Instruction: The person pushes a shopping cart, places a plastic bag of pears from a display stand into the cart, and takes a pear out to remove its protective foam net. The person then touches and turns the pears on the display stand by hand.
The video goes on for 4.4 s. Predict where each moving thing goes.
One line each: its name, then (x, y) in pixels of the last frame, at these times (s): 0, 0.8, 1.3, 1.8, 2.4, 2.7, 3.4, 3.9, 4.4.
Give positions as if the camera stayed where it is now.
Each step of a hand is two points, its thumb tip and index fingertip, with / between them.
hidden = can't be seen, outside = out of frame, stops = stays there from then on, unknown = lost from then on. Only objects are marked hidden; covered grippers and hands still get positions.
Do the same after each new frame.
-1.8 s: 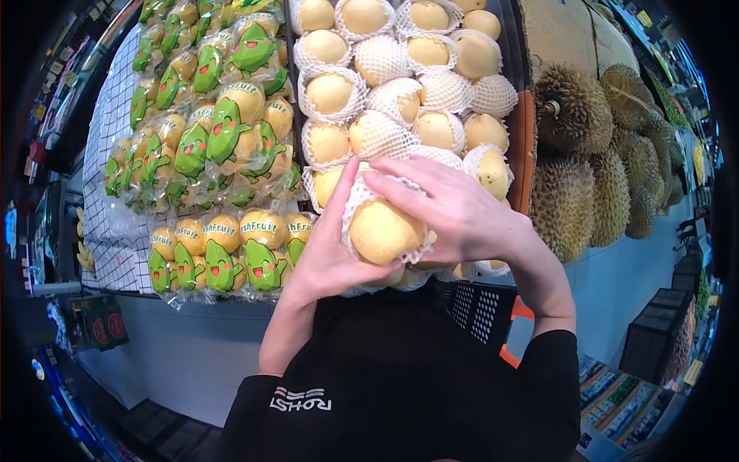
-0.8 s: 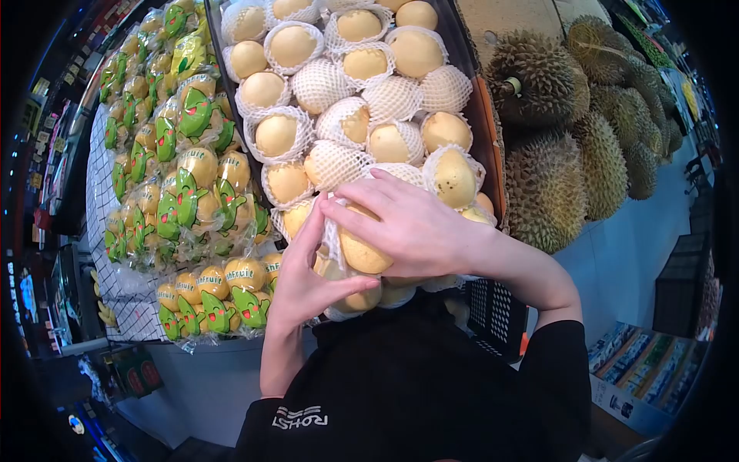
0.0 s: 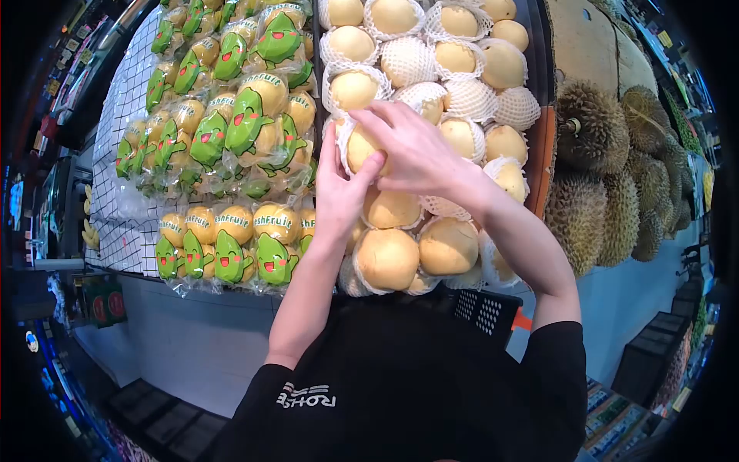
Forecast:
left hand: (385, 157)/(341, 122) (355, 171)/(334, 150) (366, 154)/(341, 129) (352, 163)/(334, 143) (355, 154)/(342, 140) (346, 181)/(326, 154) (380, 370)/(391, 361) (355, 349)/(358, 337) (402, 360)/(399, 350)
right hand: (379, 169)/(355, 115) (378, 174)/(359, 109) (377, 169)/(361, 107) (401, 186)/(406, 118) (383, 179)/(406, 125) (414, 191)/(431, 142) (422, 348)/(424, 343) (406, 384)/(405, 383) (435, 390)/(435, 387)

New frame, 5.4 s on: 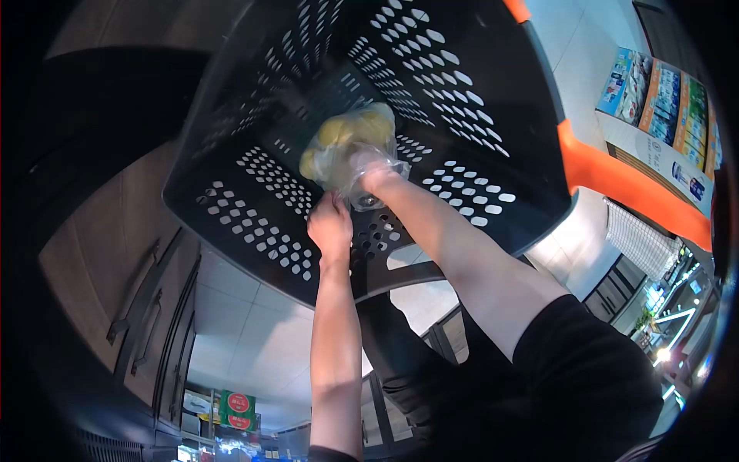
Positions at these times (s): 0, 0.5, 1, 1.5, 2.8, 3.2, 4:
yellow pear: hidden hidden hidden (353, 160) (308, 234) (315, 303) hidden
clear plastic bag of pears: (350, 150) (345, 151) (346, 148) (340, 151) (346, 154) (329, 165) hidden
left hand: (337, 196)/(335, 197) (339, 198)/(336, 194) (344, 192)/(341, 188) (333, 189)/(328, 184) (287, 245)/(297, 221) (282, 326)/(303, 269) unknown
right hand: (352, 162)/(351, 158) (365, 129)/(364, 110) (365, 134)/(368, 121) (362, 176)/(356, 148) (362, 163)/(363, 158) (362, 217)/(353, 189) unknown

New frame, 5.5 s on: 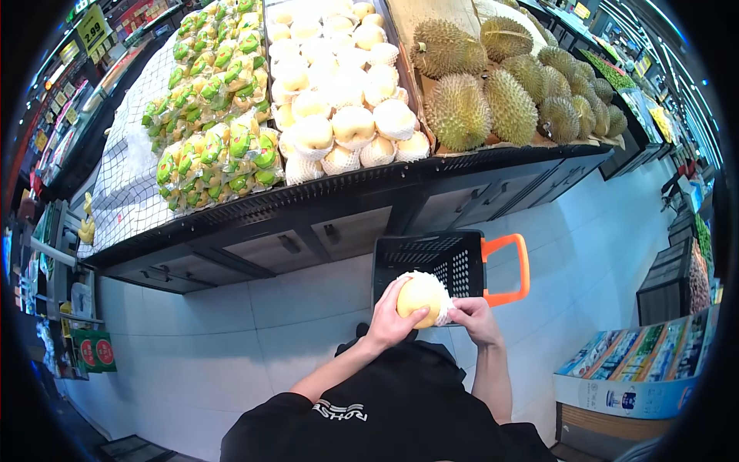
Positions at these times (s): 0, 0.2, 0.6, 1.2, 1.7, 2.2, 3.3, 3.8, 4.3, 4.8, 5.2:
yellow pear: (419, 301) (419, 303) (408, 296) (415, 299) (407, 295) (413, 292) (421, 298) (415, 299) (402, 275) (392, 273) (394, 279)
white foam net: (434, 295) (433, 298) (423, 292) (430, 297) (423, 298) (428, 299) (437, 296) (430, 295) (417, 274) (408, 272) (406, 279)
left hand: (428, 309)/(410, 278) (424, 307)/(410, 279) (406, 290)/(405, 272) (399, 290)/(416, 276) (388, 294)/(403, 270) (418, 308)/(402, 267) (424, 315)/(409, 274) (414, 309)/(400, 269) (402, 289)/(378, 246) (382, 288)/(370, 250) (377, 287)/(370, 258)
right hand: (447, 312)/(442, 313) (444, 330)/(437, 321) (431, 322)/(427, 311) (436, 310)/(429, 300) (426, 316)/(419, 307) (432, 322)/(427, 314) (438, 307)/(451, 287) (444, 301)/(443, 296) (414, 313)/(415, 302) (400, 317)/(395, 306) (395, 315)/(400, 305)

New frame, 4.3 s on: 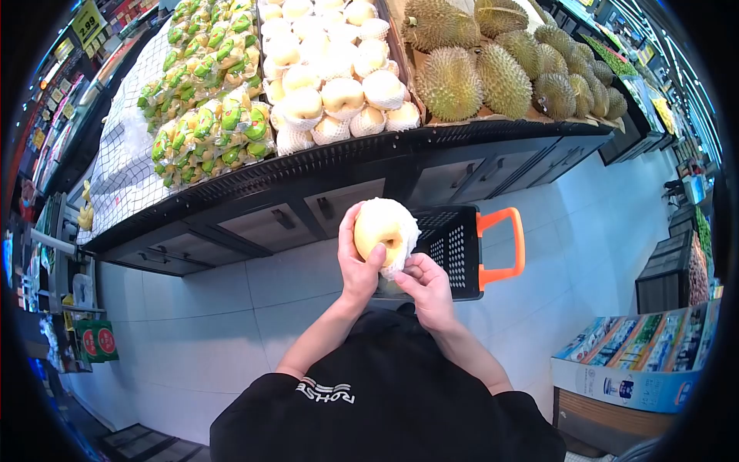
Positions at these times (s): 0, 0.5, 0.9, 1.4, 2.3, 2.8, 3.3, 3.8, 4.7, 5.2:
yellow pear: (383, 233) (374, 232) (377, 239) (374, 246) (375, 260) (400, 257) (391, 269) (305, 233) (248, 150) (311, 35)
white foam net: (400, 232) (390, 229) (388, 238) (376, 244) (382, 256) (406, 260) (397, 274) (313, 239) (254, 151) (306, 36)
left hand: (382, 245)/(360, 205) (362, 245)/(353, 210) (358, 245)/(353, 218) (346, 248)/(357, 229) (367, 285)/(362, 240) (380, 270)/(396, 241) (381, 282)/(374, 246) (289, 237)/(298, 210) (241, 171)/(243, 140) (296, 65)/(283, 53)
right hand: (397, 274)/(399, 263) (381, 276)/(377, 265) (377, 275)/(383, 265) (369, 273)/(373, 272) (377, 291)/(383, 283) (416, 296)/(419, 281) (418, 271)/(418, 223) (302, 255)/(318, 214) (235, 160)/(261, 128) (312, 48)/(312, 21)

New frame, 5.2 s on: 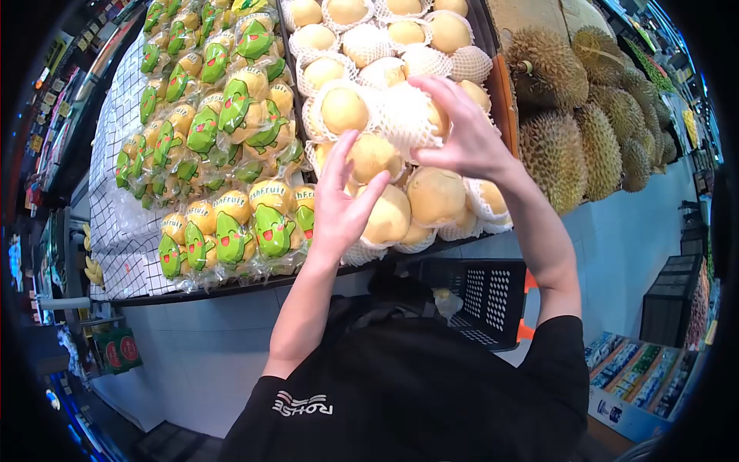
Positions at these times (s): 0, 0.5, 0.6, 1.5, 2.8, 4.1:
yellow pear in white foam net: (344, 111) (344, 111) (344, 111) (344, 111) (344, 112) (343, 96)
yellow pear: (416, 118) (403, 82) (402, 82) (402, 78) stops
white foam net: (404, 118) (394, 75) (394, 73) (394, 64) (409, 55) (409, 55)
left hand: (386, 178)/(352, 133) (382, 144)/(318, 110) (383, 138)/(322, 101) (376, 135)/(319, 105) (361, 132)/(320, 119) (363, 142)/(327, 122)
right hand: (418, 151)/(414, 81) (419, 107)/(391, 62) (419, 108)/(388, 65) (406, 103)/(392, 45) (392, 160)/(382, 119) (367, 112)/(352, 63)

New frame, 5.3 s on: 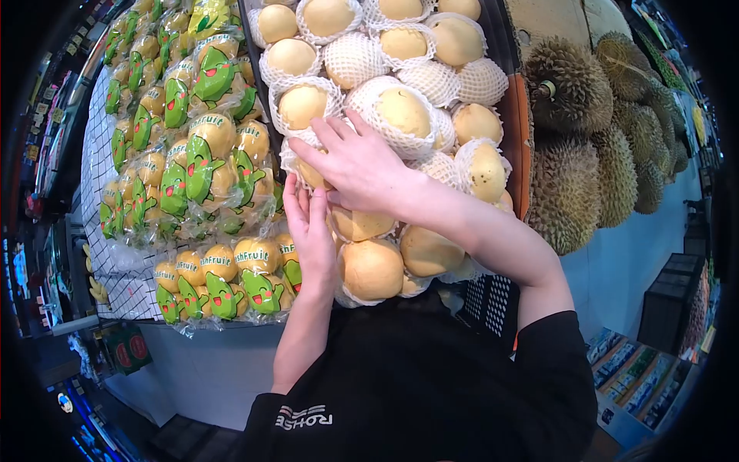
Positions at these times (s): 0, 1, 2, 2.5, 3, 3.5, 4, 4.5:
yellow pear in white foam net: (314, 165) (317, 161) (391, 61) (395, 63) (396, 66) (396, 66) (396, 66) hidden
left hand: (314, 188)/(294, 172) (320, 183)/(293, 167) (366, 57)/(375, 55) (331, 142)/(329, 113) (396, 357)/(407, 333) (355, 365)/(354, 351) (326, 348)/(325, 346) (426, 360)/(422, 355)
right hand: (331, 192)/(299, 139) (333, 187)/(303, 136) (382, 79)/(390, 30) (415, 56)/(422, 25) (500, 271)/(500, 245) (390, 376)/(393, 367) (411, 393)/(414, 383) (466, 375)/(465, 370)

